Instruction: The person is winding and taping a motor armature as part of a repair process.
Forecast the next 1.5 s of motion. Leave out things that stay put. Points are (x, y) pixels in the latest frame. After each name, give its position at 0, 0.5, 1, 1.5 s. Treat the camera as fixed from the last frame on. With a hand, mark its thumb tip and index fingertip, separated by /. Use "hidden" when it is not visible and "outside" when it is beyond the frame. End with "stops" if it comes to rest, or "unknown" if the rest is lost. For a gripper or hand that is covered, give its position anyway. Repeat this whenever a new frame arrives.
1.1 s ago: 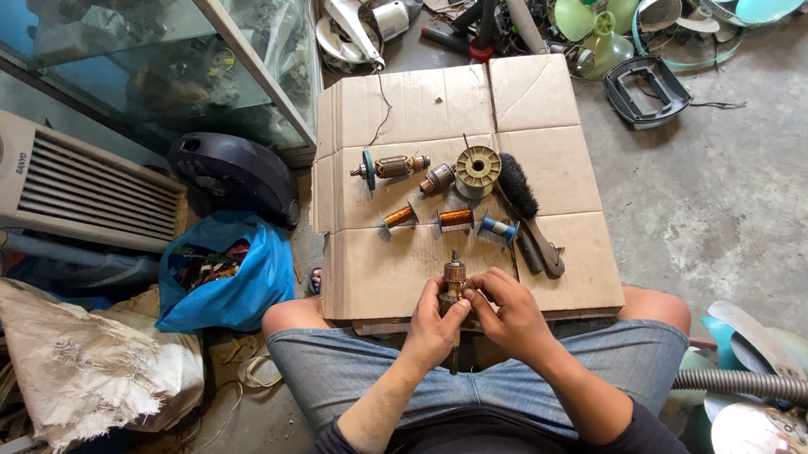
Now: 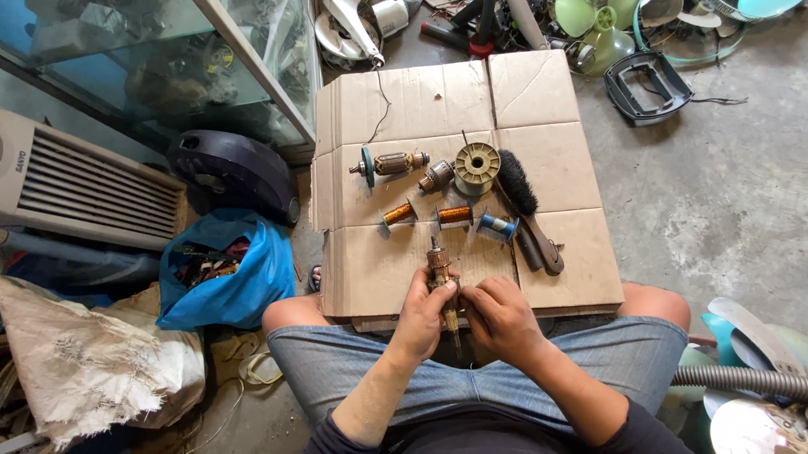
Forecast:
copper-wound motor armature with yellowish tape: (444, 289) (440, 279) (439, 266) (452, 256)
left hand: (450, 282)/(448, 272) (441, 283)/(438, 277) (439, 271)/(434, 266) (467, 284)/(439, 253)
right hand: (464, 297)/(456, 292) (457, 308)/(455, 286) (454, 290)/(458, 268) (454, 271)/(464, 256)

